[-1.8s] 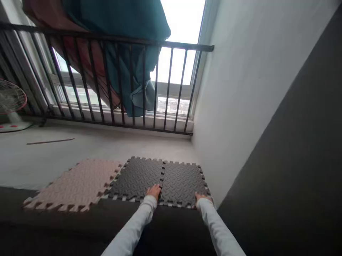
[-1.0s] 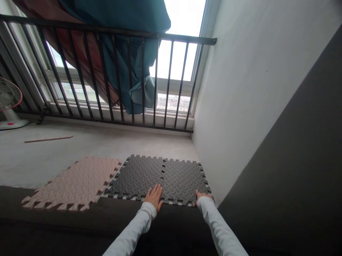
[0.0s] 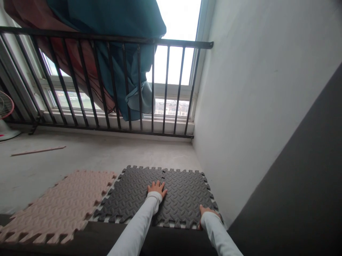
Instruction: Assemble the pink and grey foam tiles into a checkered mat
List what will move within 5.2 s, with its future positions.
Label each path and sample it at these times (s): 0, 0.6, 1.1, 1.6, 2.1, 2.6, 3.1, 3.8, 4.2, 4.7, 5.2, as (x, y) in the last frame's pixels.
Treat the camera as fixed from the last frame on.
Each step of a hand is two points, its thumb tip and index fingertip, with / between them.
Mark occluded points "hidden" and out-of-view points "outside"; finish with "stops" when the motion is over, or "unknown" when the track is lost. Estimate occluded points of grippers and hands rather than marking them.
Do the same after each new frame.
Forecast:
pink foam tile: (64, 203) (64, 203) (64, 203) (66, 200) (69, 198) (177, 179) (180, 179) (181, 164) (182, 161) (182, 158) (182, 158)
left hand: (166, 189)/(164, 183) (168, 182)/(167, 177) (164, 184)/(164, 174) unknown
right hand: (202, 233)/(199, 204) (202, 232)/(200, 205) (204, 234)/(201, 205) (203, 230)/(200, 206) (203, 231)/(200, 206) (202, 228)/(205, 206) (196, 221)/(201, 197) (177, 175)/(184, 171) unknown

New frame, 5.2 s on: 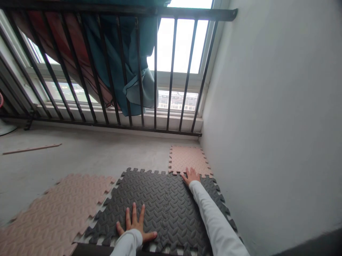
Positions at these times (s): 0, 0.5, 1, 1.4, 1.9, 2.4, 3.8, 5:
pink foam tile: (59, 212) (59, 212) (59, 212) (59, 212) (59, 212) (59, 212) (93, 178) (151, 158)
left hand: (153, 232)/(143, 207) (152, 233)/(143, 206) (152, 232)/(144, 206) (156, 233)/(143, 205) (157, 233)/(143, 204) (157, 232)/(143, 204) (118, 176)/(117, 174) (168, 169)/(167, 170)
right hand: (182, 175)/(187, 168) (175, 180)/(182, 171) (171, 177)/(178, 170) (182, 181)/(186, 175) (187, 194)/(190, 182) (192, 215)/(200, 193) (189, 214)/(194, 193) (192, 220)/(197, 192)

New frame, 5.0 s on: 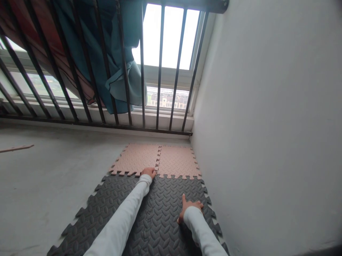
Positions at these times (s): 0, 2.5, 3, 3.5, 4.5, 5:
left hand: (155, 171)/(155, 172) (147, 179)/(148, 175) (140, 173)/(141, 170) (144, 177)/(141, 170) (126, 176)/(126, 171) (119, 176)/(120, 170)

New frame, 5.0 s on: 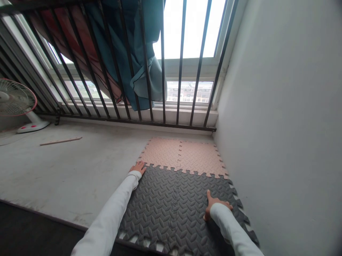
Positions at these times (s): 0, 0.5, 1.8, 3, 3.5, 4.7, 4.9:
left hand: (145, 167)/(145, 162) (148, 175)/(145, 166) stops
right hand: (206, 219)/(208, 192) (207, 215)/(208, 191) (175, 149)/(182, 144) (173, 154)/(179, 148) (172, 160)/(179, 155) (177, 177)/(181, 169) (169, 180)/(179, 168)

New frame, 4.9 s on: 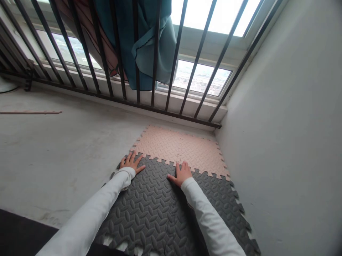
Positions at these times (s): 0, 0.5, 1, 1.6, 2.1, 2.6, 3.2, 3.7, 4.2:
pink foam tile: (201, 154) (201, 154) (201, 154) (201, 154) (201, 154) (201, 154) (207, 160) (210, 172) (213, 180)
pink foam tile: (159, 144) (159, 144) (159, 144) (159, 144) (159, 144) (159, 144) (157, 148) (154, 157) (155, 160)
grey foam tile: (138, 201) (138, 201) (138, 201) (138, 201) (138, 201) (138, 201) (131, 207) (122, 227) (124, 218)
grey foam tile: (206, 210) (206, 210) (206, 210) (206, 210) (206, 210) (206, 210) (224, 248) outside outside
right hand: (168, 176)/(179, 163) (166, 175)/(176, 163) (180, 173)/(190, 166) (199, 176)/(213, 172) (214, 226)/(222, 214) outside/(220, 237) outside/(217, 250) outside/(224, 243) outside/(223, 237)

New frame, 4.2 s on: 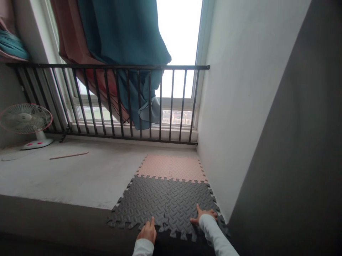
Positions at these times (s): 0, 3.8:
pink foam tile: (156, 166) (146, 150)
grey foam tile: (142, 201) (113, 209)
left hand: (150, 227)/(154, 217) (114, 240)/(115, 230)
right hand: (190, 220)/(200, 205) (161, 166)/(163, 167)

